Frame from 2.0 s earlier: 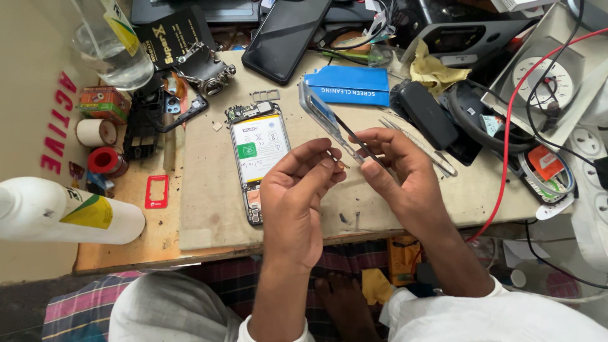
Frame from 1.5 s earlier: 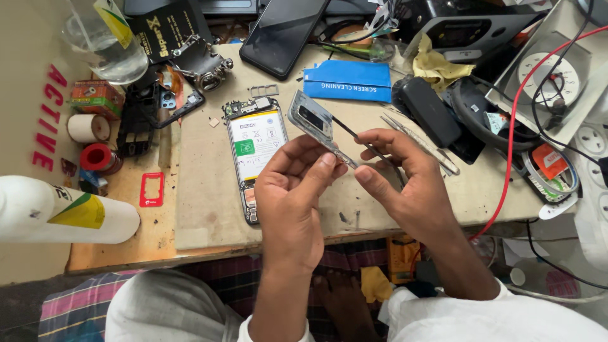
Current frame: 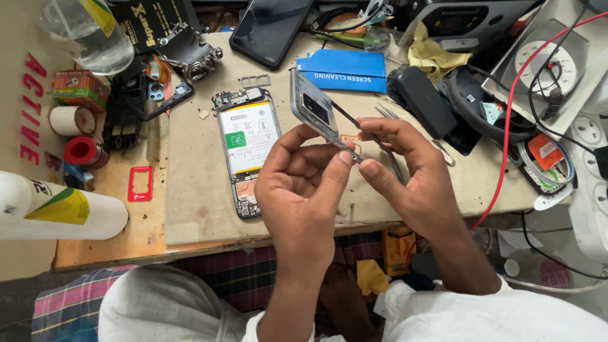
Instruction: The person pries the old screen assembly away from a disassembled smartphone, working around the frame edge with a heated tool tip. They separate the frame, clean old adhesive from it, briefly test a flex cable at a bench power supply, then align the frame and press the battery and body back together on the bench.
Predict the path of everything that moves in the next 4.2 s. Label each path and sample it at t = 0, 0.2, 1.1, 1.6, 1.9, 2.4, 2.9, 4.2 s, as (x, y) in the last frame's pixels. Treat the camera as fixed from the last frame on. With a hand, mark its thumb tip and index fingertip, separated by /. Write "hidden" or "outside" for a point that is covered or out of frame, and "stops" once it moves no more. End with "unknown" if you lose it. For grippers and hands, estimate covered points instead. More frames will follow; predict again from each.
grey phone frame with camera cover: (344, 136) (348, 130) (348, 135) (344, 142) (344, 142) (350, 136) (357, 134) (343, 140)
left hand: (343, 155)/(322, 125) (346, 157)/(336, 130) (351, 158)/(331, 132) (338, 160)/(321, 142) (337, 162)/(324, 144) (343, 162)/(319, 144) (350, 165)/(320, 145) (346, 158)/(321, 138)
right hand: (362, 166)/(363, 127) (364, 163)/(368, 128) (365, 169)/(368, 138) (351, 171)/(362, 149) (356, 170)/(360, 156) (360, 175)/(359, 165) (364, 179)/(363, 171) (365, 169)/(360, 129)

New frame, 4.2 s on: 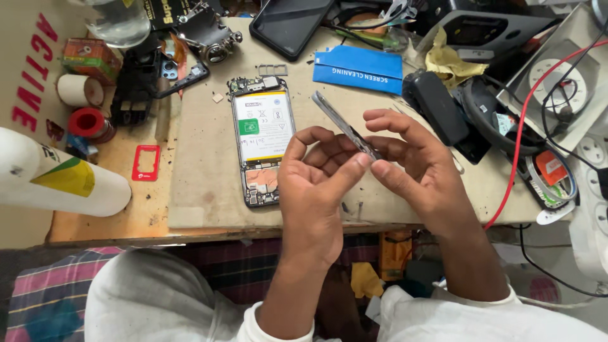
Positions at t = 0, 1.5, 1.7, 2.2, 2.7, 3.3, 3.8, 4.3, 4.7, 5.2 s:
grey phone frame with camera cover: (355, 139) (397, 104) (398, 107) (323, 139) (295, 162) (299, 173) stops
opened phone body with white battery: (263, 140) (268, 134) (287, 151) (305, 164) (296, 166) (300, 169) (302, 169) (301, 164) stops
left hand: (358, 157)/(333, 134) (298, 181)/(252, 131) (289, 194)/(270, 124) (285, 193)/(271, 105) (268, 208)/(239, 134) (265, 211)/(245, 144) (261, 215)/(235, 147) (259, 215)/(233, 148) (259, 213)/(236, 146) (261, 212)/(238, 147)
right hand: (375, 169)/(373, 129) (446, 101)/(382, 88) (445, 116)/(392, 88) (350, 178)/(339, 136) (327, 208)/(297, 184) (313, 223)/(294, 184) (306, 216)/(301, 192) (305, 214)/(300, 197) (309, 204)/(297, 191) (327, 205)/(289, 187)

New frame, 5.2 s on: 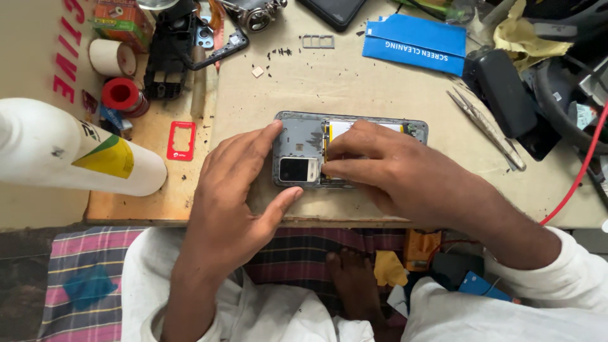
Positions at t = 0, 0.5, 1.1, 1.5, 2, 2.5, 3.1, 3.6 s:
left hand: (295, 194)/(277, 123) (296, 192)/(277, 120) (293, 195)/(267, 110) (291, 194)/(266, 109) (290, 190)/(269, 109) (291, 188)/(268, 106) (288, 201)/(270, 107) (301, 199)/(276, 115)
right hand: (363, 190)/(326, 169) (358, 179)/(326, 169) (343, 172)/(326, 168) (342, 180)/(327, 170) (345, 177)/(330, 168) (358, 174)/(325, 168) (365, 188)/(330, 170) (365, 193)/(356, 129)

